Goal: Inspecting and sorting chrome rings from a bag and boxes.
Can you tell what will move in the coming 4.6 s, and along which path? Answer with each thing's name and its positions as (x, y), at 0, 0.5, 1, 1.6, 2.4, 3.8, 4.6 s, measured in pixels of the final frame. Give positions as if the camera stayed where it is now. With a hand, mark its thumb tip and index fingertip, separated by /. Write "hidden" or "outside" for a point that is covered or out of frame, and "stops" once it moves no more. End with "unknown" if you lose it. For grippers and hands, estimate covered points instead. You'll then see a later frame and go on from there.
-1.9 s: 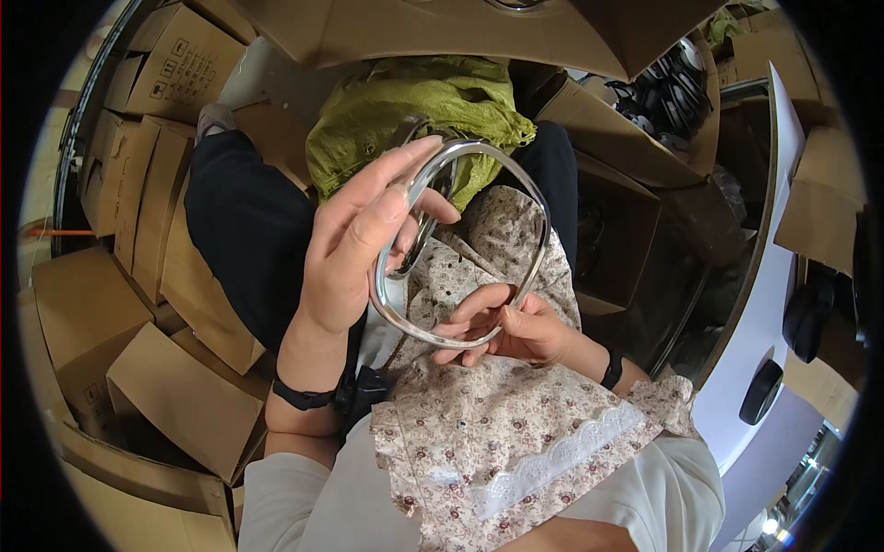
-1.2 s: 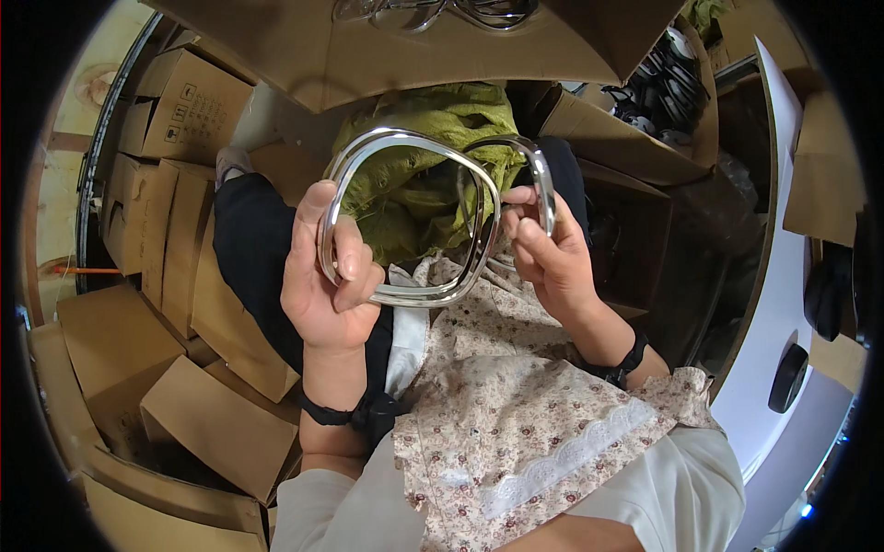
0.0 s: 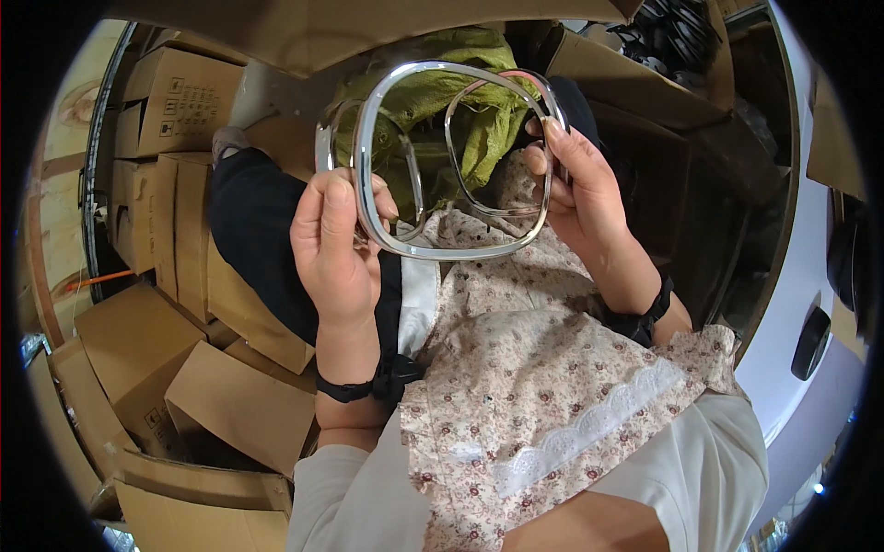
chrome rounded-square ring: (503, 152) (506, 148) (506, 129) outside outside stops
chrome rounded-square ring: (453, 160) (455, 170) (437, 152) (377, 127) (424, 129) (623, 174) hidden
chrome rounded-square ring: (370, 172) (365, 170) (352, 163) (305, 155) (298, 167) (412, 168) (415, 169)
left hand: (327, 184)/(368, 185) (347, 209)/(377, 188) (338, 210)/(347, 183) (317, 201)/(323, 191) (347, 210)/(346, 178) (248, 198)/(293, 220) (260, 191)/(341, 117)
right hand: (559, 123)/(534, 130) (556, 129)/(532, 138) (553, 111)/(525, 123) outside (502, 86)/(492, 57) (640, 146)/(649, 123) (513, 156)/(478, 159)

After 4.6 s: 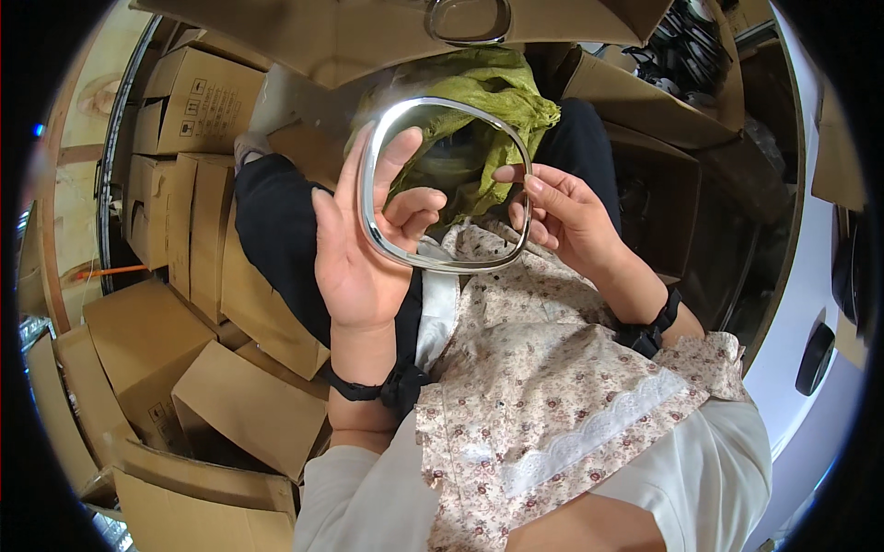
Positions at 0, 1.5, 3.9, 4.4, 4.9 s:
chrome rounded-square ring: (445, 185) (495, 168) hidden hidden hidden
left hand: (299, 196)/(377, 131) (378, 183)/(384, 143) unknown
right hand: (535, 176)/(501, 177) (543, 214)/(540, 203) (469, 163)/(466, 151) (458, 144)/(452, 135) (479, 135)/(471, 139)

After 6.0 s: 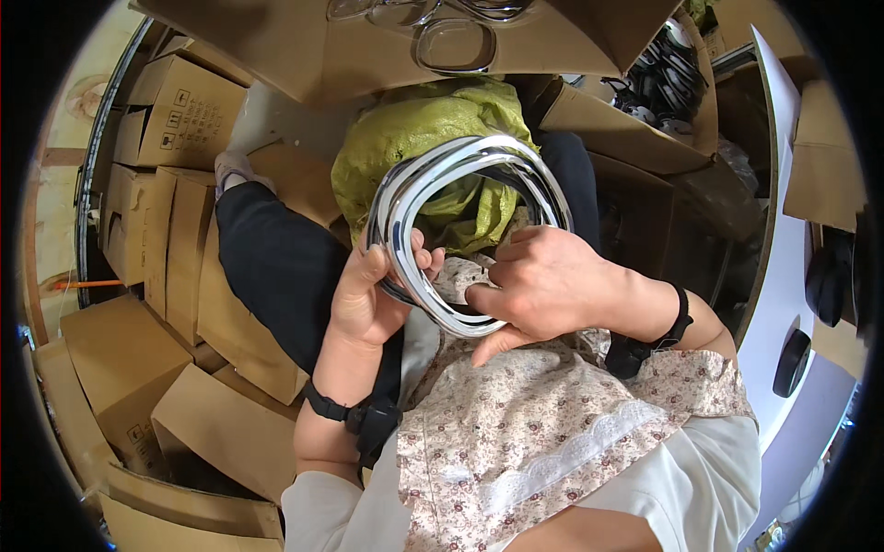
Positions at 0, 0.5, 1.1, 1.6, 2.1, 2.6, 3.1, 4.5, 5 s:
bunch of chrome rings: (467, 232) (427, 214) (421, 213) (402, 213) (396, 208) (379, 211) (367, 208) (415, 215) (417, 215)
chrome rounded-square ring: hidden (466, 235) (464, 227) (454, 227) (457, 228) (456, 229) (449, 231) (490, 244) (491, 245)
left hand: (366, 255)/(411, 206) (362, 269)/(389, 226) (359, 256)/(370, 215) (350, 260)/(351, 226) (364, 268)/(360, 241) (348, 261)/(346, 214) (340, 262)/(336, 214) (404, 284)/(391, 223) (409, 281)/(392, 222)
right hand: (485, 356)/(514, 294) (512, 221)/(519, 178) (553, 174)/(533, 171) (542, 170)/(510, 174) (551, 176)/(523, 171) (563, 204)/(543, 183) (551, 215)/(532, 188) (493, 205)/(516, 173) (486, 212)/(516, 179)

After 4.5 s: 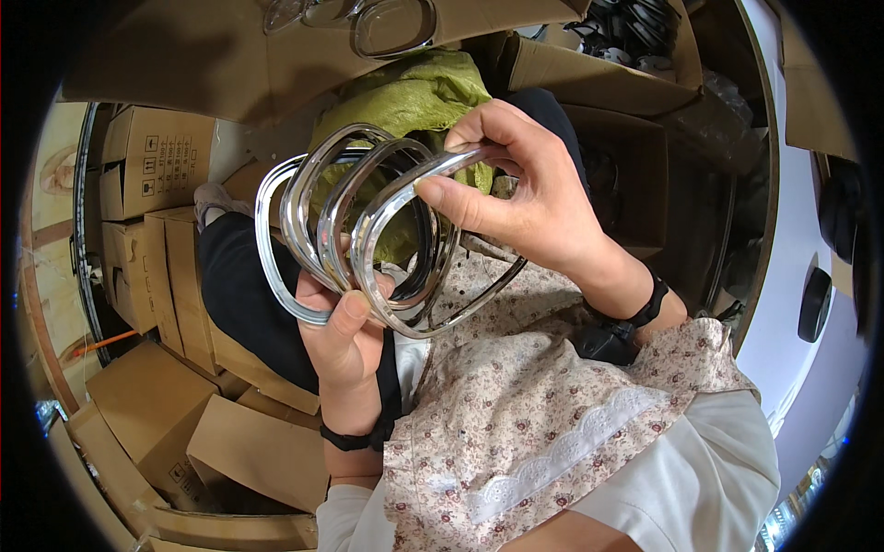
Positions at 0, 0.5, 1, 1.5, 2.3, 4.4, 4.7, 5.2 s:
bunch of chrome rings: (358, 224) (362, 223) (373, 225) (362, 228) (328, 227) (317, 213) (312, 223) (316, 223)
chrome rounded-square ring: (442, 239) (445, 239) (435, 240) (421, 247) (396, 196) hidden hidden hidden
chrome rounded-square ring: hidden hidden hidden hidden hidden (362, 178) (363, 175) (347, 161)
left hand: (356, 303)/(340, 236) (362, 297)/(342, 234) (332, 273)/(337, 226) (312, 262)/(318, 217) (301, 270)/(302, 236) (284, 260)/(281, 228) (298, 266)/(285, 227) (301, 267)/(279, 221)
right hand: (429, 199)/(458, 152) (424, 208)/(462, 158) (440, 170)/(442, 165) (457, 155)/(427, 161) (473, 122)/(440, 118) (462, 259)/(448, 231) (460, 248)/(448, 224) (471, 187)/(477, 122)

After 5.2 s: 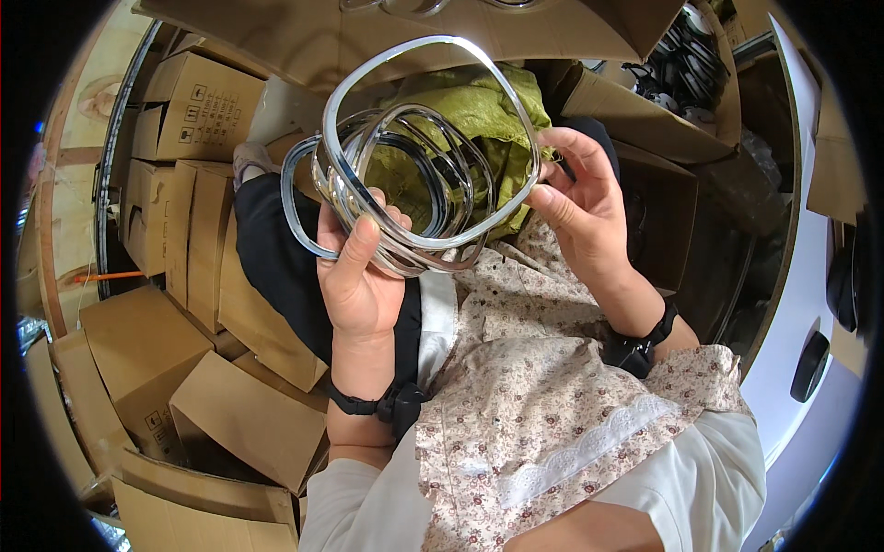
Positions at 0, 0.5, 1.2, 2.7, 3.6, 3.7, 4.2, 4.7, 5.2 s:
bunch of chrome rings: (388, 192) (391, 193) (397, 198) (330, 192) (316, 195) (315, 196) (328, 191) (349, 189) (356, 204)
chrome rounded-square ring: (432, 142) (444, 152) (545, 270) (498, 268) (488, 215) (488, 203) outside hidden hidden
chrome rounded-square ring: hidden hidden hidden (401, 190) (419, 107) (429, 97) (485, 6) (458, 7) (458, 7)
chrome rounded-square ring: hidden hidden hidden hidden hidden hidden (353, 191) (369, 196) (396, 204)
left hand: (366, 229)/(349, 183) (377, 223)/(357, 184) (313, 246)/(323, 199) (312, 266)/(297, 204) (290, 245)/(290, 196) (280, 246)/(290, 195) (268, 244)/(287, 193) (277, 244)/(296, 195) (295, 228)/(323, 192)
right hand: (536, 192)/(550, 137) (547, 182)/(523, 163) (565, 176)/(554, 180) (506, 170)/(506, 192) (524, 110)/(519, 137) (532, 103)/(522, 127) outside (481, 94)/(461, 108) (444, 145)/(450, 125)

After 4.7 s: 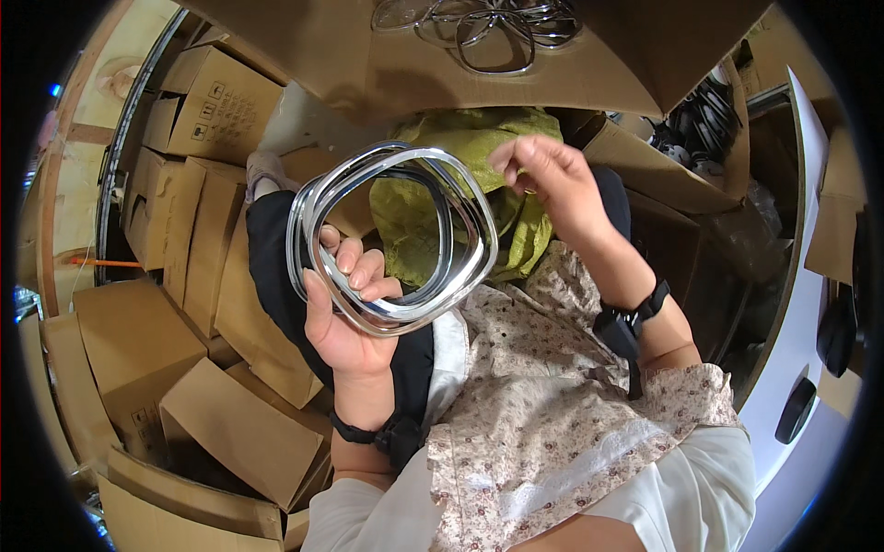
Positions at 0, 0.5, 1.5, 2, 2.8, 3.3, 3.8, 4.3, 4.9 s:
bunch of chrome rings: (384, 232) (388, 246) (387, 231) (375, 232) (374, 217) (383, 219) (330, 229) (343, 228) (364, 223)
chrome rounded-square ring: (496, 43) (496, 43) (496, 43) (496, 43) (493, 56) (565, 59) (572, 95) (540, 136) (503, 71)
chrome rounded-square ring: (403, 241) (427, 251) (435, 214) (429, 215) (438, 199) (440, 201) (351, 204) (391, 203) (491, 110)
left hand: (306, 279)/(329, 230) (323, 263)/(355, 230) (344, 258)/(347, 220) (346, 264)/(352, 227) (369, 239)/(361, 224) (363, 241)/(360, 221) (280, 269)/(279, 237) (305, 270)/(306, 236) (351, 250)/(350, 221)
right hand: (519, 149)/(496, 158) (478, 196)/(484, 175) (510, 155)/(498, 170) (499, 158)/(487, 174) (526, 58)/(528, 68) (605, 120)/(581, 123) (642, 164)/(610, 177) (629, 179)/(598, 200) (585, 84)/(565, 88)

